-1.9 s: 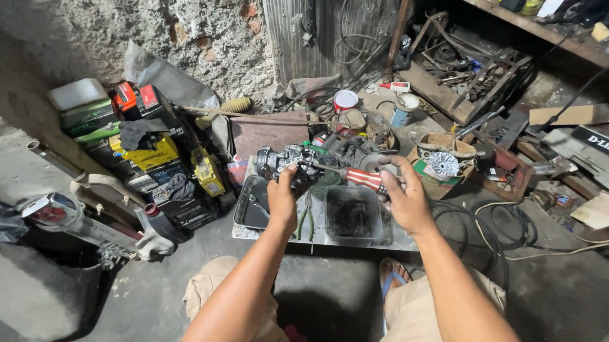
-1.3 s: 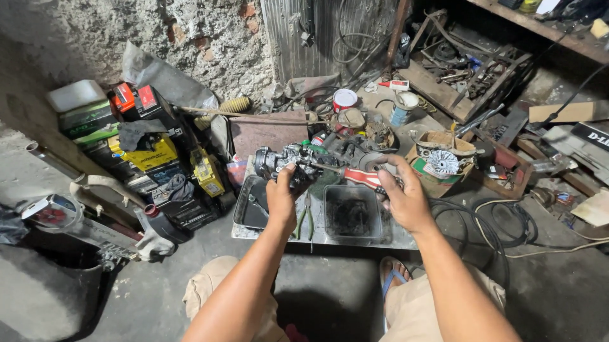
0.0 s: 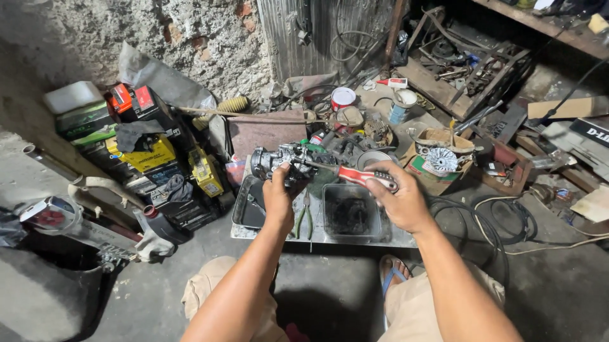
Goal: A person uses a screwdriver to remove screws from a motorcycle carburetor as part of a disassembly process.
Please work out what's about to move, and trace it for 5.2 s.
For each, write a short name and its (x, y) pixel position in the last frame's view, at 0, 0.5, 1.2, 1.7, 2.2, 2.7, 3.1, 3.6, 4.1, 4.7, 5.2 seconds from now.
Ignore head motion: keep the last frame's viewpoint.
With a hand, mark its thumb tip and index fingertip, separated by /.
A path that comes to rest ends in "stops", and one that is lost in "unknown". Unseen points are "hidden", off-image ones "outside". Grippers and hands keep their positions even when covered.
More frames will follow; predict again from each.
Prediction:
right hand: (368, 182)/(368, 168) (380, 170)/(366, 171) (372, 177)/(366, 170) (387, 167)/(369, 169) (386, 167)/(371, 163) (368, 181)/(373, 164) (370, 181)/(383, 157) (373, 176)/(384, 151) (380, 171)/(376, 156) (373, 180)/(378, 157) (376, 172)/(379, 156)

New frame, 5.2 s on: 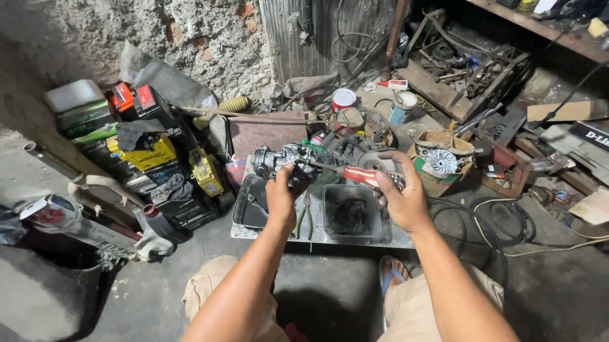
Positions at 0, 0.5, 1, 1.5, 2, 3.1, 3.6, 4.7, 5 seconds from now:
right hand: (379, 172)/(382, 156) (380, 172)/(380, 158) (385, 169)/(378, 161) (392, 163)/(378, 159) (392, 164)/(379, 158) (379, 172)/(381, 158) (376, 179)/(387, 161) (369, 185)/(385, 161) (377, 175)/(383, 162)

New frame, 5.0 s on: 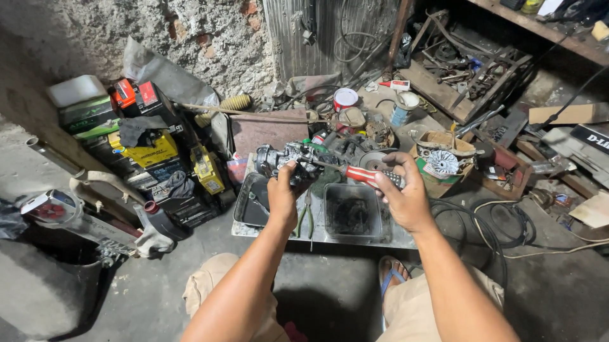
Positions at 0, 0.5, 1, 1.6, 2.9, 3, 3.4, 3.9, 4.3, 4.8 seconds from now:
right hand: (378, 175)/(385, 161) (378, 173)/(375, 168) (388, 167)/(376, 168) (382, 171)/(381, 160) (386, 170)/(379, 160) (396, 166)/(382, 161) (389, 168)/(385, 159) (383, 173)/(389, 158) (372, 183)/(377, 166) (376, 171)/(368, 166)

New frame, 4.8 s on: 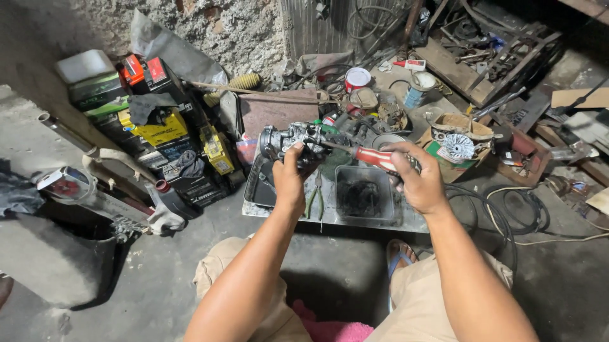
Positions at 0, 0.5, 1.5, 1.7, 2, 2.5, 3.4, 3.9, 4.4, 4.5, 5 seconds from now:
right hand: (394, 151)/(385, 146) (395, 146)/(381, 146) (388, 148)/(382, 147) (391, 143)/(384, 143) (393, 150)/(392, 143) (415, 140)/(396, 137) (392, 154)/(390, 141) (392, 157)/(386, 150) (397, 149)/(388, 146) (398, 149)/(389, 147) (389, 157)/(394, 143)

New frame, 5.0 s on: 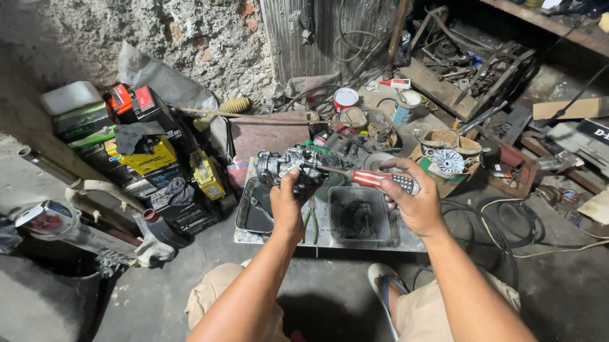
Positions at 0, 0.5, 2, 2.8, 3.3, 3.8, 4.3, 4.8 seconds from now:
right hand: (381, 179)/(384, 165) (385, 177)/(384, 171) (381, 177)/(379, 169) (389, 170)/(377, 170) (386, 177)/(386, 164) (389, 177)/(392, 157) (387, 174)/(379, 164) (392, 171)/(383, 164)

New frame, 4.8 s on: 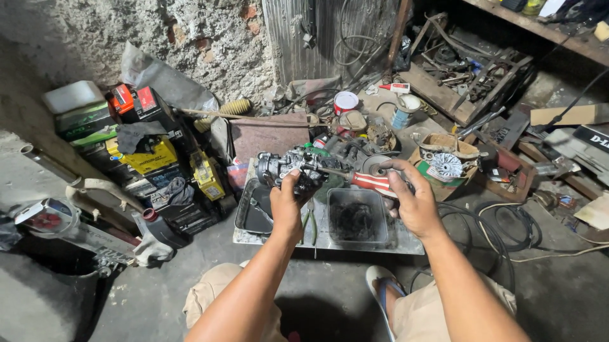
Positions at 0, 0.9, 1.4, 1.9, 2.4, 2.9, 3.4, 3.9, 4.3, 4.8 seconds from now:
right hand: (390, 173)/(382, 166) (385, 177)/(381, 165) (387, 176)/(381, 167) (379, 183)/(383, 166) (384, 181)/(388, 162) (387, 177)/(384, 163) (389, 175)/(382, 166) (380, 184)/(382, 165) (391, 174)/(378, 169) (381, 183)/(386, 164)

